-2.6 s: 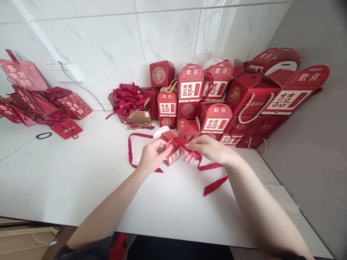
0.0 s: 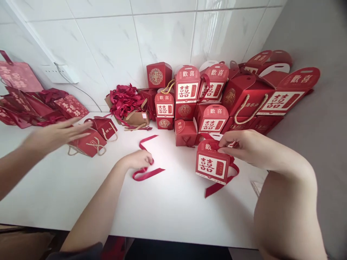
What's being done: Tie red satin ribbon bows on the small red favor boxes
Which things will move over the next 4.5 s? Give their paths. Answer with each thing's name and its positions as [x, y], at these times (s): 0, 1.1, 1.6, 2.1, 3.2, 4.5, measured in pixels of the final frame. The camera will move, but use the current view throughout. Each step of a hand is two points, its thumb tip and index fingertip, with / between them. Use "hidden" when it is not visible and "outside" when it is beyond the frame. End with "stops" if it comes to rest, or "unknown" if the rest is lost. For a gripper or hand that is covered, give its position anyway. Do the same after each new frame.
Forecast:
small red favor box: [213, 162] [200, 143] [189, 155] [191, 152] [194, 153] [194, 153]
red satin ribbon: [233, 172] [233, 169] [227, 169] [228, 167] [220, 161] [218, 162]
right hand: [221, 150]/[222, 154] [212, 153]/[212, 159] [212, 154]/[207, 158] [210, 152]/[206, 152] [203, 141]/[198, 143] [199, 135]/[195, 136]

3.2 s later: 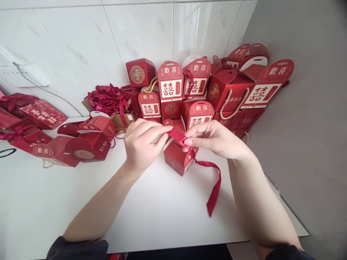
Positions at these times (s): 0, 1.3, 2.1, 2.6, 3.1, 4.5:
red satin ribbon: [206, 164] [205, 164] [206, 164] [209, 162] [194, 150] [199, 164]
left hand: [166, 131]/[172, 130] [172, 143]/[176, 137] [183, 147]/[184, 142] [181, 144]/[178, 144] [178, 137]/[171, 143] [175, 146]/[163, 147]
right hand: [186, 144]/[183, 146] [183, 138]/[179, 139] [180, 133]/[176, 136] [194, 147]/[195, 147] [198, 154]/[196, 154] [177, 130]/[177, 133]

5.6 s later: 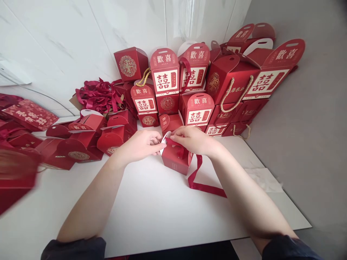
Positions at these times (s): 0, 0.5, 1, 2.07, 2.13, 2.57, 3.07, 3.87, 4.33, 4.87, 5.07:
small red favor box: [177, 156] [176, 156] [176, 156] [176, 156] [176, 156] [177, 155] [176, 156] [174, 158] [170, 150] stops
red satin ribbon: [199, 163] [199, 163] [199, 163] [198, 164] [198, 164] [196, 158] [175, 144] [169, 143] [167, 136] [167, 112] [165, 111]
left hand: [167, 145]/[164, 148] [167, 146]/[163, 149] [166, 146]/[162, 149] [169, 145]/[163, 149] [168, 141]/[164, 148] [152, 130]/[150, 136] [110, 112]/[112, 116] [95, 87]/[99, 95] [169, 99]/[163, 100] [168, 93]/[164, 98] [164, 90]/[160, 95]

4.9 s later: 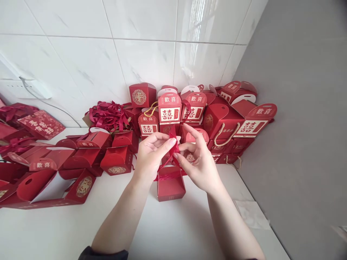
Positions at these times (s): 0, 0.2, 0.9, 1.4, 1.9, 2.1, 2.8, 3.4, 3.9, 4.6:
small red favor box: [171, 183] [171, 183] [171, 183] [171, 183] [171, 183] [171, 183] [177, 191] [178, 193] stops
red satin ribbon: [172, 153] [171, 152] [170, 155] [173, 154] [176, 159] [182, 155] [189, 158] [190, 161] [190, 162] [179, 170]
left hand: [175, 140]/[171, 141] [172, 138]/[168, 139] [172, 137]/[168, 137] [178, 141]/[174, 141] [177, 152]/[175, 137] [158, 176]/[171, 149] [176, 198]/[185, 174] [178, 196]/[185, 180] [180, 192]/[185, 190] [182, 191]/[179, 192]
right hand: [177, 155]/[185, 125] [175, 157]/[182, 127] [173, 157]/[176, 159] [173, 156]/[173, 154] [182, 153]/[183, 160] [190, 147]/[190, 155] [201, 138]/[201, 148] [203, 138]/[203, 147] [203, 140]/[203, 151] [189, 184]/[185, 178]

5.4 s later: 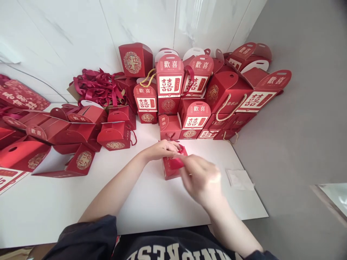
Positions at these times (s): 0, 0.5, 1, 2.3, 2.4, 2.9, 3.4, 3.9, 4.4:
small red favor box: [174, 164] [178, 164] [176, 170] [180, 168] [180, 168] [178, 167] [181, 167] [177, 168] [177, 168]
red satin ribbon: [178, 156] [165, 165] [174, 163] [182, 155] [183, 155] [184, 167] [185, 167] [181, 169] [181, 169]
left hand: [181, 156]/[177, 163] [182, 160]/[177, 164] [183, 163]/[179, 167] [183, 165]/[177, 167] [183, 164]/[178, 166] [180, 164]/[181, 164] [180, 166]/[182, 166] [175, 158]/[179, 158] [176, 161]/[178, 161]
right hand: [180, 162]/[176, 163] [142, 186]/[143, 189] [183, 155]/[186, 159] [193, 138]/[187, 140] [200, 139]/[191, 141] [198, 194]/[191, 198] [193, 157]/[185, 151] [182, 158]/[178, 156] [182, 161]/[178, 159]

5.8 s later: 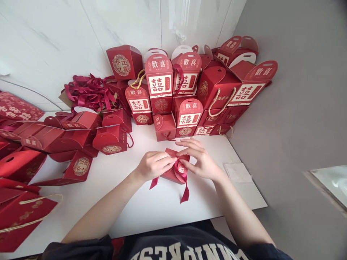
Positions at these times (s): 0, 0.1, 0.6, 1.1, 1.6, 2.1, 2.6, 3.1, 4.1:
red satin ribbon: [178, 168] [178, 168] [178, 168] [179, 167] [181, 165] [179, 162] [180, 161] [186, 154] [188, 160]
right hand: [183, 159]/[178, 157] [182, 159]/[178, 159] [181, 159]/[178, 159] [182, 163]/[180, 160] [184, 160]/[182, 159] [181, 157]/[180, 157] [182, 158]/[182, 155] [212, 147]/[210, 139] [184, 155]/[190, 163]

